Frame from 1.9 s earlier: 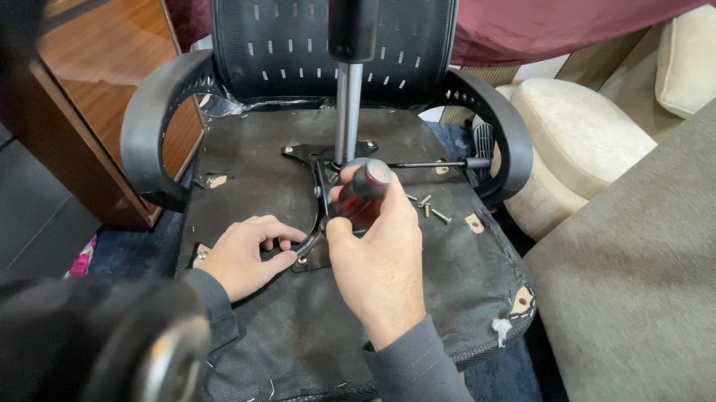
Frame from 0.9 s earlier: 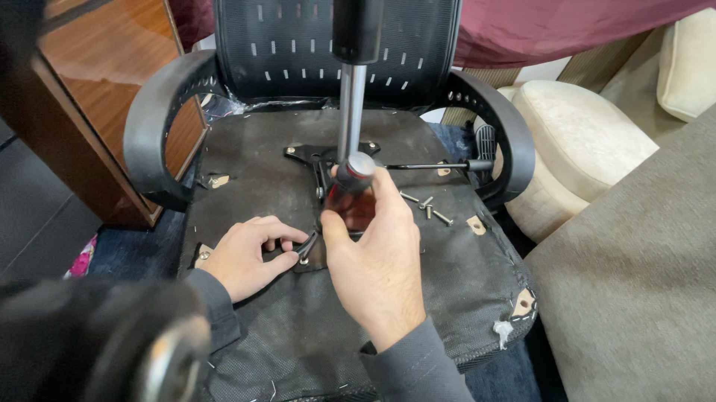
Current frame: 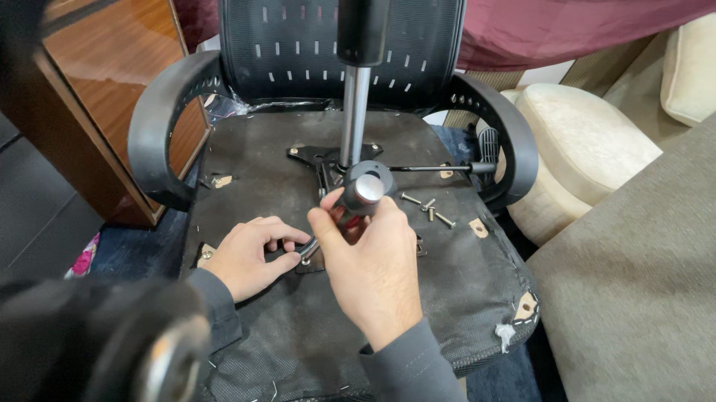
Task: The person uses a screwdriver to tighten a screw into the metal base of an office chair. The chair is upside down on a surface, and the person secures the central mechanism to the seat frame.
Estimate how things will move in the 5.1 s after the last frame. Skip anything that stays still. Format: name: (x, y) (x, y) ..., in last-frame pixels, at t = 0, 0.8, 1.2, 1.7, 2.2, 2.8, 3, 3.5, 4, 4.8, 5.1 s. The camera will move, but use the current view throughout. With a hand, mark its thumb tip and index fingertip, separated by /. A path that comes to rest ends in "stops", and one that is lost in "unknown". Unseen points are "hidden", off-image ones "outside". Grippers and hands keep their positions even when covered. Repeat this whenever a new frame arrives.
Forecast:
right hand: (316, 220)/(330, 211) (324, 217)/(336, 183) (329, 219)/(338, 182) (325, 223)/(344, 211) (328, 226)/(335, 191) (321, 218)/(341, 199) (319, 214)/(342, 204) (325, 213)/(349, 185) (312, 217)/(332, 203) (321, 225)/(336, 213) (315, 224)/(336, 216)

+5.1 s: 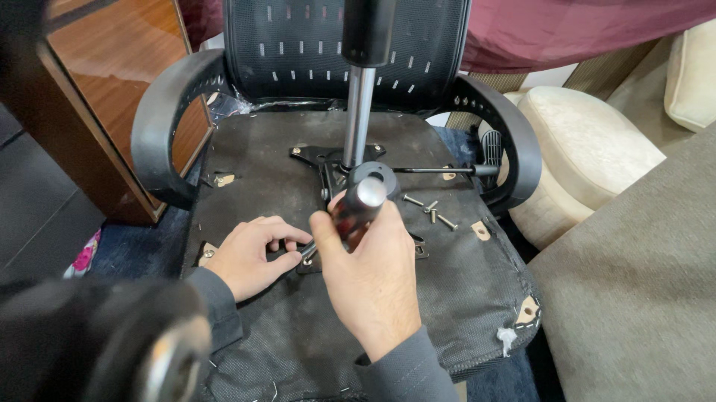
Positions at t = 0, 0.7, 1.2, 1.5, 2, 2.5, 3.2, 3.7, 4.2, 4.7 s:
right hand: (319, 223)/(340, 215) (322, 217)/(346, 206) (334, 218)/(354, 189) (322, 218)/(332, 189) (324, 216)/(344, 209) (317, 230)/(329, 204) (321, 231)/(332, 202) (304, 223)/(328, 210) (325, 226)/(343, 216) (331, 224)/(343, 192)

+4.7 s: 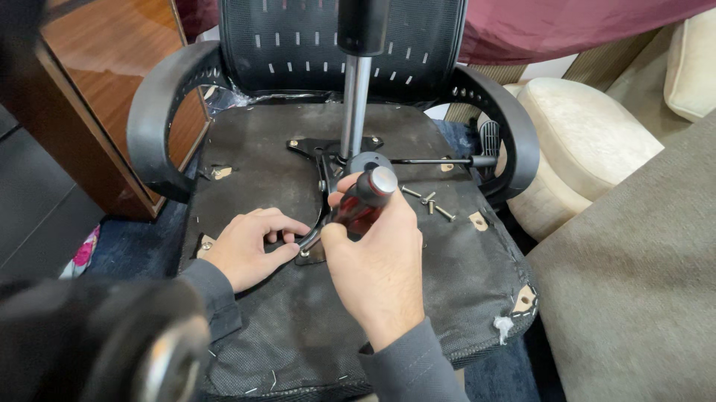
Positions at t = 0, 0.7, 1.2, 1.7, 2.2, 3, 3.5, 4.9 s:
red and black screwdriver: (357, 208) (364, 212) (375, 216) (369, 216) (350, 202) (361, 209) (353, 205) (353, 207)
right hand: (330, 216)/(342, 184) (329, 202)/(339, 205) (345, 208)/(357, 212) (338, 209)/(354, 210) (318, 212)/(337, 201) (333, 216)/(358, 194) (322, 210)/(346, 211) (325, 214)/(342, 188)

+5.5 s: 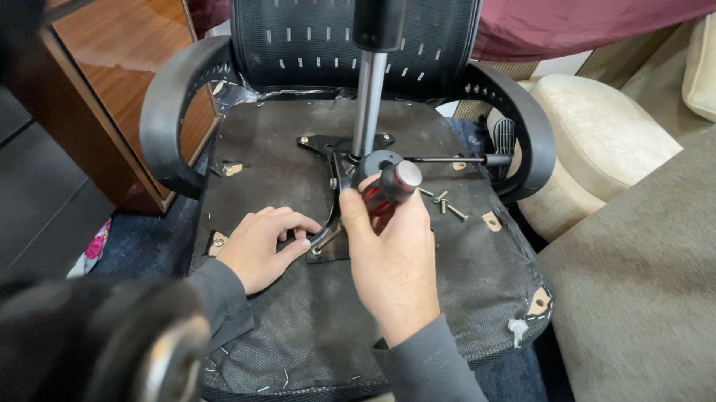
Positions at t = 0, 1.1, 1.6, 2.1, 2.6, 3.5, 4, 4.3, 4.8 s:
red and black screwdriver: (377, 202) (381, 204) (376, 210) (372, 205) (405, 199) (383, 207) (382, 206) (381, 206) (369, 194)
right hand: (344, 198)/(361, 198) (358, 206)/(378, 176) (342, 214)/(365, 203) (345, 212)/(366, 196) (382, 199)/(411, 175) (362, 212)/(384, 193) (360, 210)/(385, 188) (359, 208)/(384, 190) (341, 198)/(355, 167)

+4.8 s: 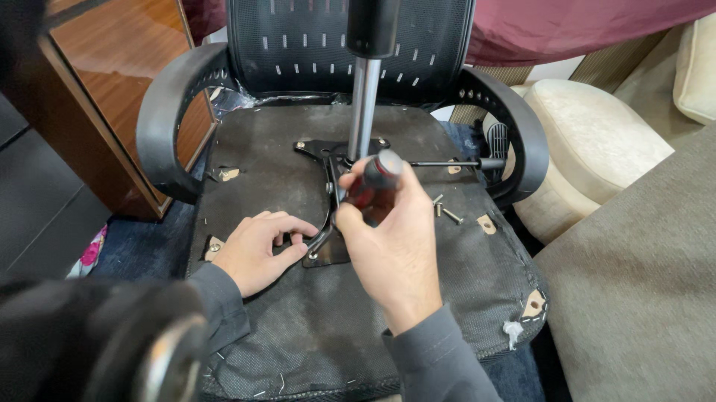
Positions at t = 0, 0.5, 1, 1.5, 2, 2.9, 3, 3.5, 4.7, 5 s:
red and black screwdriver: (365, 194) (363, 206) (359, 192) (370, 195) (357, 209) (356, 200) (360, 202) (356, 199) (354, 191) (373, 205)
right hand: (337, 199)/(350, 168) (333, 213)/(348, 197) (338, 204)/(351, 162) (347, 198)/(359, 168) (325, 216)/(342, 204) (337, 214)/(349, 178) (325, 206)/(348, 192) (332, 211)/(351, 179) (341, 202)/(347, 161) (347, 211)/(364, 172)

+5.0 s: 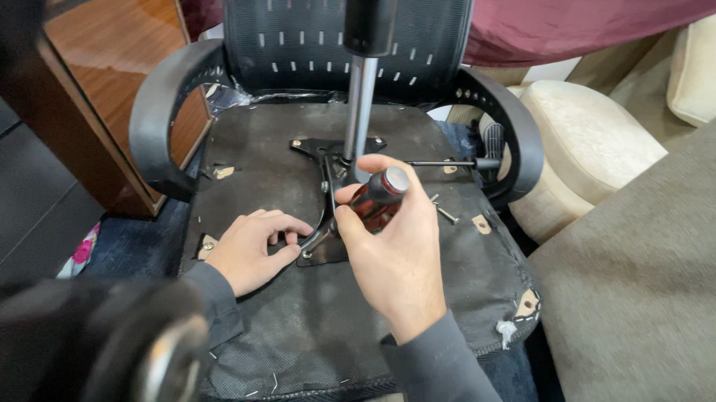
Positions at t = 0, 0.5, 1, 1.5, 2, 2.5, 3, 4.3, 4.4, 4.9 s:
red and black screwdriver: (369, 204) (359, 196) (366, 200) (361, 198) (364, 196) (360, 192) (357, 200) (365, 202) (362, 202) (359, 221)
left hand: (297, 251)/(309, 234) (297, 250)/(309, 235) (297, 249)/(307, 235) (297, 250)/(308, 234) (297, 250)/(307, 234) (297, 251)/(307, 236) (298, 254)/(308, 236) (341, 242)/(339, 214) (344, 239)/(348, 201) (345, 249)/(333, 225)
right hand: (343, 210)/(361, 171) (342, 208)/(352, 172) (339, 205)/(352, 184) (338, 209)/(358, 174) (341, 206)/(360, 184) (340, 200)/(352, 167) (320, 197)/(341, 181) (361, 190)/(379, 161) (359, 193)/(382, 153) (335, 205)/(373, 177)

